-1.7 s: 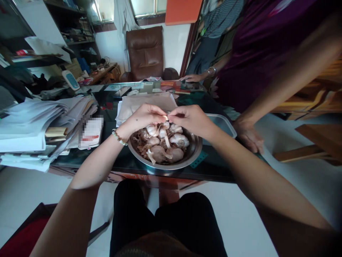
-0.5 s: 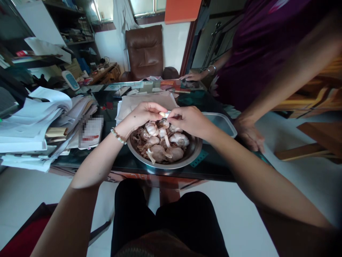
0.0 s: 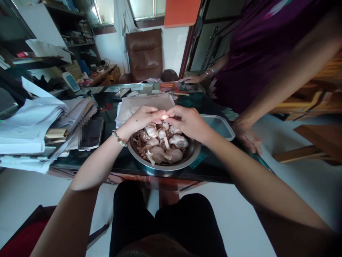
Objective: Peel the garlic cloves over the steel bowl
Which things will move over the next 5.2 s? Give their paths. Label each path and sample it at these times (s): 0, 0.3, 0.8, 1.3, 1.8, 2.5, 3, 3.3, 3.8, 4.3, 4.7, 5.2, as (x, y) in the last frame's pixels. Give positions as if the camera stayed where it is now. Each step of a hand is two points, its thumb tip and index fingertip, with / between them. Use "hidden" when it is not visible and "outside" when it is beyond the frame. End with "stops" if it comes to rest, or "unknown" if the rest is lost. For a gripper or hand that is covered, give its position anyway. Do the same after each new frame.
small pale garlic clove: (165, 117) (165, 115) (164, 116) (164, 118) (164, 117) (164, 117) (163, 118) (163, 118) (164, 116) (163, 118) (147, 107) (160, 111)
left hand: (169, 114)/(164, 120) (165, 119)/(168, 110) (168, 119)/(163, 116) (165, 120)/(162, 118) (162, 118)/(162, 117) (162, 118)/(161, 118) (160, 118)/(161, 118) (162, 120)/(162, 118) (168, 122)/(163, 118) (167, 123)/(164, 120) (150, 111)/(148, 111) (163, 115)/(161, 114)
right hand: (166, 120)/(164, 119) (166, 117)/(166, 119) (165, 115)/(168, 118) (161, 120)/(166, 123) (164, 122)/(165, 122) (163, 121)/(164, 122) (164, 122)/(165, 122) (163, 121)/(164, 122) (165, 118)/(167, 121) (166, 119)/(167, 123) (174, 114)/(173, 115) (171, 113)/(168, 106)

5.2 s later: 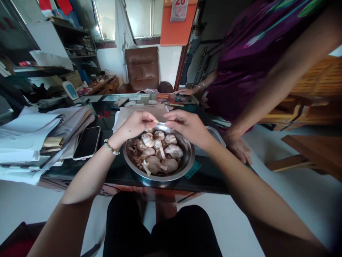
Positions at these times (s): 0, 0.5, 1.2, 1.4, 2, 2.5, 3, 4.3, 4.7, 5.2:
small pale garlic clove: (156, 121) (160, 126) (160, 128) (159, 128) (159, 130) (159, 129) (160, 127) (159, 124) (161, 126) (160, 127)
left hand: (159, 125)/(157, 124) (162, 132)/(162, 128) (157, 130)/(160, 129) (157, 129)/(160, 129) (158, 129)/(160, 130) (158, 130)/(160, 130) (160, 131)/(161, 129) (162, 128)/(164, 121) stops
right hand: (166, 124)/(163, 117) (161, 127)/(164, 126) (159, 129)/(161, 131) (159, 129)/(160, 131) (158, 129)/(161, 131) (160, 128)/(160, 132) (164, 132)/(165, 136) (164, 125)/(160, 124) (164, 126)/(161, 129) (164, 128)/(160, 130)

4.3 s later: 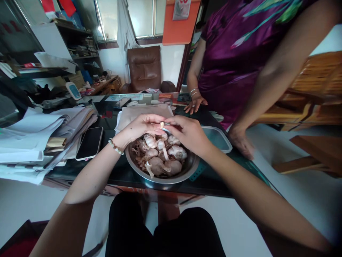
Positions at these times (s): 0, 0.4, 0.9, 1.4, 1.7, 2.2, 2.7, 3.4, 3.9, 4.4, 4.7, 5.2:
small pale garlic clove: (162, 125) (163, 127) (163, 128) (148, 116) (148, 117) (145, 112) hidden hidden hidden hidden hidden hidden
left hand: (165, 128)/(167, 122) (167, 130)/(165, 125) (165, 131)/(166, 124) (148, 117)/(153, 114) (150, 115)/(154, 113) (146, 109)/(153, 107) (147, 112)/(152, 105) (148, 108)/(151, 109) (149, 112)/(151, 110) (133, 101)/(135, 105) (129, 101)/(133, 105) (162, 120)/(160, 119)
right hand: (167, 126)/(163, 124) (167, 127)/(164, 130) (167, 129)/(163, 131) (177, 115)/(178, 113) (182, 111)/(183, 107) (195, 101)/(194, 96) (200, 100)/(196, 94) (199, 99)/(193, 95) (199, 99)/(191, 95) (171, 147)/(156, 143) (171, 149)/(156, 144) (186, 125)/(168, 122)

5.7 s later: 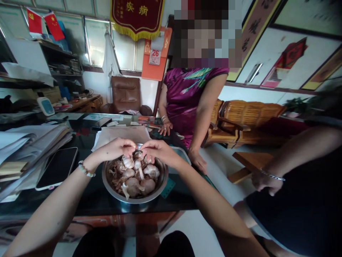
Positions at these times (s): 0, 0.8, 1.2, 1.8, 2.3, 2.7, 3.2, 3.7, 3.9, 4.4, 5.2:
small pale garlic clove: hidden (138, 151) (138, 153) (138, 153) (136, 152) (134, 153) (130, 147) hidden hidden hidden hidden
white-pink garlic bulb: (128, 161) (128, 161) (128, 161) (128, 161) (128, 161) (128, 161) (128, 161) (126, 159) (128, 158) (136, 148) (136, 148)
left hand: (137, 150)/(139, 150) (138, 156)/(140, 156) (138, 157)/(141, 157) (139, 157)/(142, 155) (134, 153)/(139, 152) (133, 153)/(138, 155) (125, 148)/(132, 148) (117, 152)/(122, 157) (118, 152)/(122, 156) (137, 156)/(139, 148) (137, 150)/(138, 147)
right hand: (142, 151)/(140, 150) (141, 152)/(139, 154) (141, 153)/(140, 156) (142, 152)/(140, 156) (146, 153)/(143, 157) (145, 155)/(141, 157) (144, 155)/(141, 158) (124, 164)/(122, 156) (126, 165)/(124, 158) (136, 156)/(136, 137) (141, 153)/(139, 154)

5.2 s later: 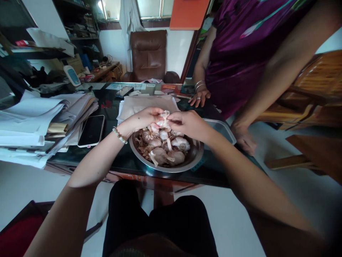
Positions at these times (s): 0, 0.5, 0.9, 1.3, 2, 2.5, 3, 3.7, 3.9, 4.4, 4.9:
white-pink garlic bulb: (164, 119) (164, 118) (164, 117) (164, 119) (161, 120) (159, 125) (156, 130) stops
pinkish garlic clove: hidden hidden hidden hidden (170, 120) (170, 120) (163, 122) (164, 119) (164, 118) (164, 116) (165, 120)
left hand: (165, 121)/(167, 117) (170, 127)/(169, 122) (168, 126)/(169, 118) (168, 128)/(171, 120) (166, 129)/(170, 117) (173, 122)/(175, 119) (172, 119)/(165, 116) (170, 115)/(165, 113) (171, 111)/(164, 115) (169, 121)/(165, 119) (162, 119)/(163, 119)
right hand: (170, 124)/(167, 125) (168, 125)/(169, 126) (167, 123)/(164, 123) (170, 125)/(169, 127) (170, 124)/(170, 120) (170, 118)/(171, 122) (164, 125)/(167, 122) (167, 119)/(164, 117) (167, 119)/(164, 118) (167, 117)/(169, 118) (166, 120)/(168, 120)

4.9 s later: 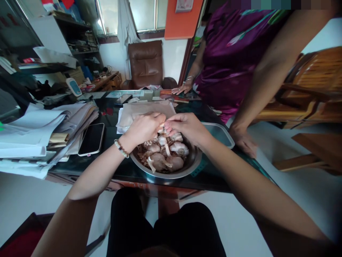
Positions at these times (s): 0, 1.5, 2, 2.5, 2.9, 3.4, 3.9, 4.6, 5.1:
left hand: (159, 125)/(160, 125) (161, 127)/(162, 124) (172, 132)/(167, 126) (166, 128)/(163, 122) (165, 131)/(158, 123) (165, 133)/(160, 129) (170, 133)/(160, 125) (164, 128)/(163, 121) (165, 126)/(164, 125)
right hand: (163, 126)/(164, 126) (166, 128)/(167, 127) (169, 126)/(171, 126) (169, 129)/(170, 129) (168, 136)/(168, 137) (167, 128)/(163, 130) (170, 126)/(170, 127) (165, 131)/(164, 133) (161, 127)/(168, 129)

